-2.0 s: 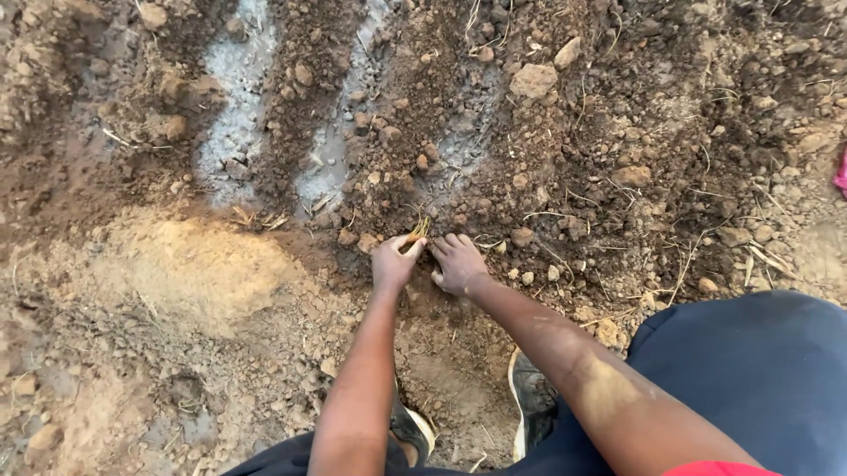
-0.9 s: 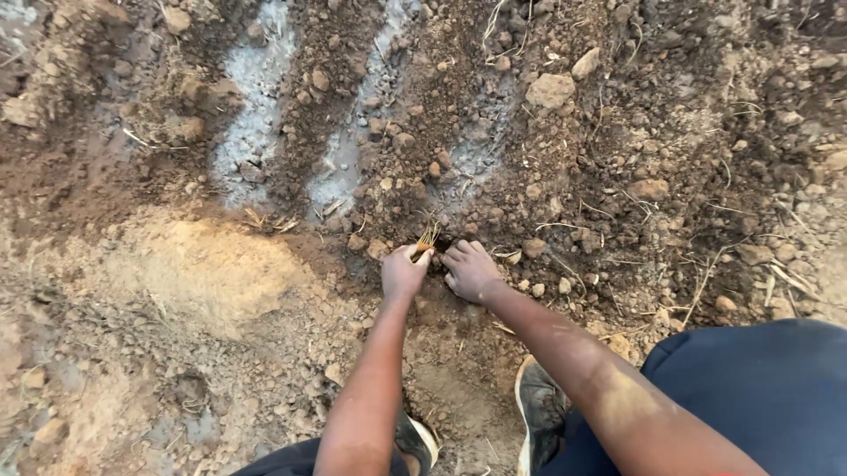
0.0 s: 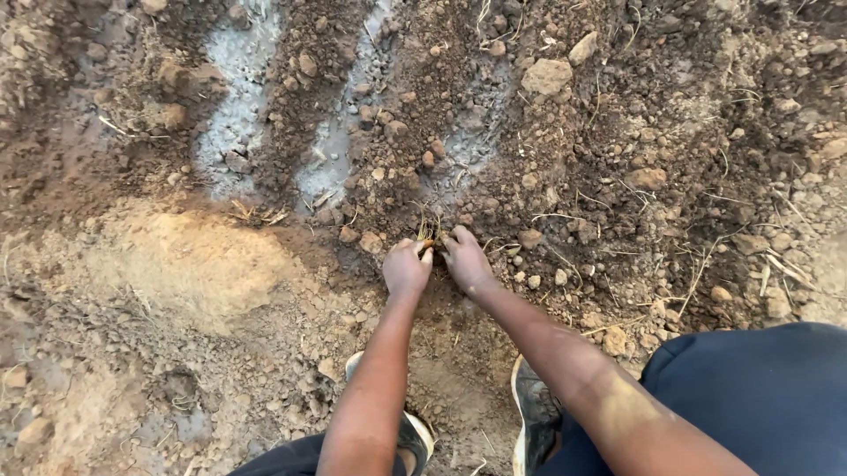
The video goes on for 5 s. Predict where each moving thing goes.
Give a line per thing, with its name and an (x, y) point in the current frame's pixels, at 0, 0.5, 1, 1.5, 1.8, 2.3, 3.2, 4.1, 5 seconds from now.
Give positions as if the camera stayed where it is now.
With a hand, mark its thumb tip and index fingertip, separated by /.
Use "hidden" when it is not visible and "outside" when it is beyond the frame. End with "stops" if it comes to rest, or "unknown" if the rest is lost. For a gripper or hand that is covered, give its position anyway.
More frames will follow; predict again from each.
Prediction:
bunch of onion seedlings: (426, 235) (412, 224) (350, 185) (353, 174) (344, 172) (347, 180) stops
single thin seedling: hidden hidden (422, 240) (422, 240) (422, 240) (429, 230) (420, 225) (434, 224) (434, 224)
left hand: (429, 250)/(423, 243) (413, 221)/(409, 221) (366, 194)/(345, 175) (345, 186)/(345, 173) (365, 194)/(356, 191) (423, 239)/(416, 236) (424, 241)/(419, 235) (416, 254)/(414, 233) (416, 248)/(414, 251)
right hand: (446, 253)/(445, 238) (438, 255)/(451, 231) (442, 242)/(450, 230) (443, 244)/(451, 234) (452, 241)/(456, 231) (444, 241)/(449, 224) (427, 255)/(429, 226) (439, 259)/(448, 237) (430, 254)/(433, 247)

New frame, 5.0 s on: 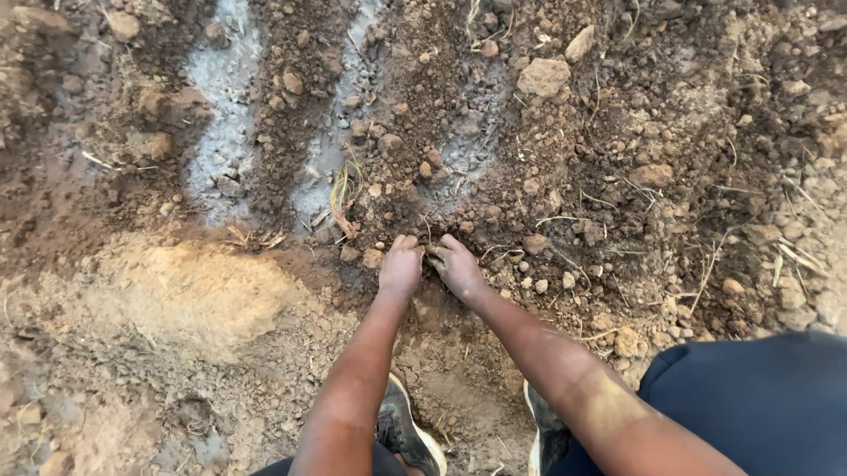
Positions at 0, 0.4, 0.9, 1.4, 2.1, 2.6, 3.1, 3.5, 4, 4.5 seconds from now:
single thin seedling: hidden hidden hidden hidden hidden hidden hidden (374, 141) (472, 147) (478, 144)
left hand: (420, 257)/(419, 260) (431, 251)/(422, 244) (398, 228)/(393, 216) (348, 192)/(346, 171) (362, 141)/(360, 133) (333, 197)/(331, 192) (364, 198)/(361, 192) (388, 161)/(387, 155) (455, 164)/(455, 156) (456, 163)/(452, 153)
right hand: (435, 262)/(438, 255) (435, 244)/(441, 242) (466, 193)/(450, 167) (465, 198)/(461, 181) (459, 190)/(461, 176) (450, 176)/(457, 174) (477, 185)/(482, 178) (488, 182)/(488, 176) (478, 183)/(492, 170) (471, 158)/(473, 162)

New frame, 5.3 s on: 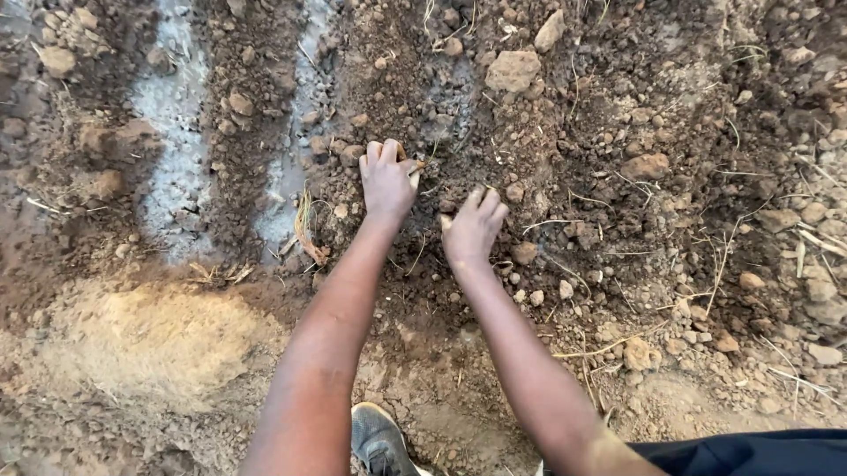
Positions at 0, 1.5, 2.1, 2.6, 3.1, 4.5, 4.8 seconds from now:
left hand: (419, 177)/(417, 167) (405, 164)/(400, 167) (413, 168)/(406, 171) (414, 169)/(407, 171) (399, 169)/(396, 165) (294, 163)/(291, 135) (296, 188)/(285, 173)
right hand: (444, 217)/(482, 186) (429, 186)/(435, 160) (427, 194)/(429, 172) (432, 186)/(430, 173) (460, 164)/(452, 142) (435, 99)/(430, 87) (444, 106)/(444, 98)

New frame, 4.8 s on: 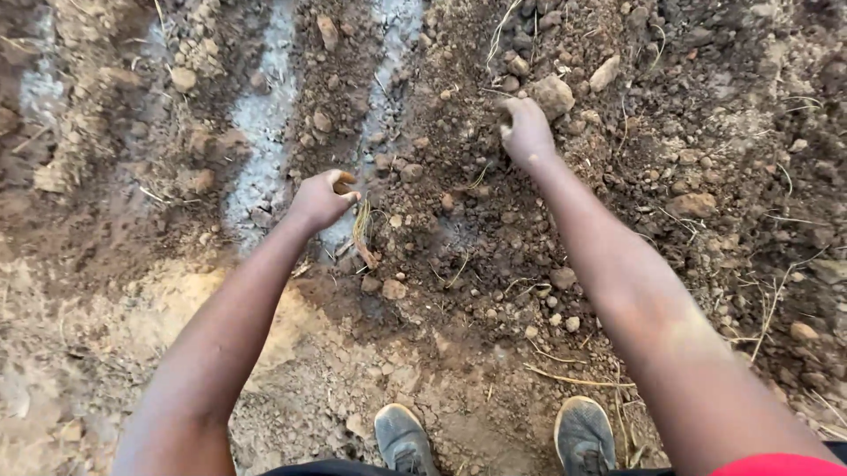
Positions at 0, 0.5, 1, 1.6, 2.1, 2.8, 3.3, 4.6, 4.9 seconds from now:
bunch of onion seedlings: (363, 233) (363, 233) (367, 229) (381, 216) (375, 209) stops
single long thin seedling: hidden hidden hidden hidden (405, 199) (461, 138) (479, 116) (496, 91) (502, 98)
left hand: (358, 194)/(349, 179) (352, 234)/(347, 236) (363, 234)/(367, 231) (377, 222)/(383, 216) (367, 215)/(375, 210) (414, 200)/(394, 166) (463, 155)/(459, 147) (483, 112)/(474, 106) (486, 115)/(479, 110)
right hand: (497, 132)/(497, 124) (508, 131)/(520, 118) (395, 245)/(396, 232) (396, 226)/(394, 225) (419, 216)/(412, 209) (463, 172)/(458, 167) (482, 153)/(478, 147) (479, 146)/(487, 128) (483, 157)/(490, 135)

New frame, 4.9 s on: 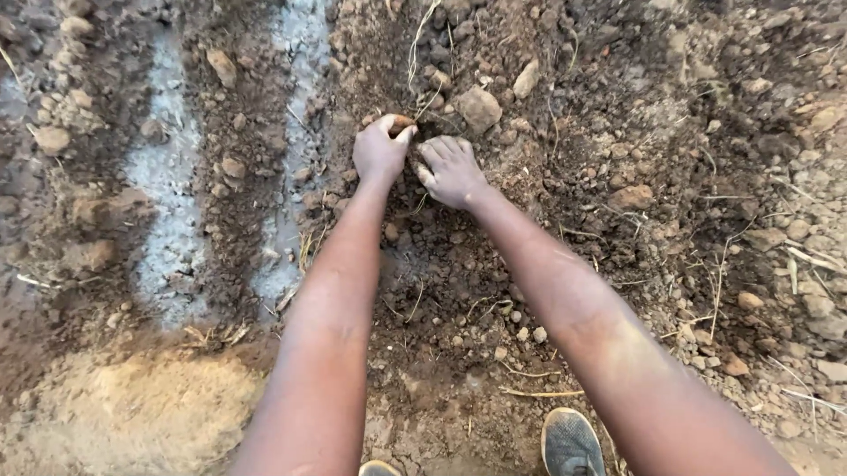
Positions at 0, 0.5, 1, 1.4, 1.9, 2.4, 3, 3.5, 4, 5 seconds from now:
single long thin seedling: (426, 106) (427, 113) (435, 124) (425, 127) (433, 118) stops
left hand: (413, 126)/(405, 121) (414, 132)/(408, 127) (413, 134)/(405, 128) (415, 139)/(411, 127) (406, 149)/(399, 106) (404, 138)/(406, 123) (405, 133)/(404, 129) (412, 139)/(399, 141) (407, 120)/(400, 96) (407, 147)/(414, 123)
right hand: (419, 170)/(422, 145) (431, 168)/(443, 134) (432, 154)/(448, 125) (426, 148)/(427, 125) (427, 148)/(440, 114) (425, 143)/(423, 124) (427, 141)/(429, 127) (450, 138)/(461, 124) (441, 134)/(443, 108) (428, 151)/(435, 132)

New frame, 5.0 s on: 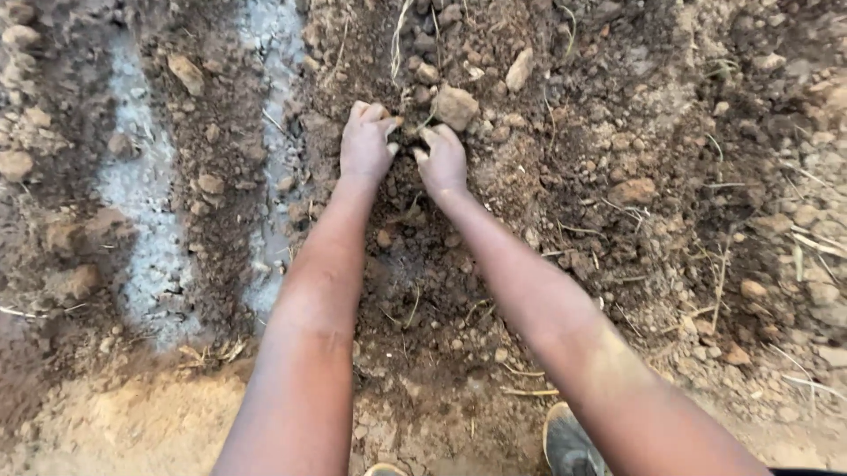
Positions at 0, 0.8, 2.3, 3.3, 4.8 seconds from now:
large tan soil clod: (455, 107) (472, 139) (463, 195) hidden hidden
left hand: (392, 151)/(397, 125) (344, 189)/(341, 157) (336, 130)/(349, 127) (313, 178)/(305, 175) (294, 193)/(292, 189)
right hand: (414, 152)/(421, 132) (455, 158)/(480, 127) (456, 165)/(445, 183) (520, 144)/(506, 118) outside

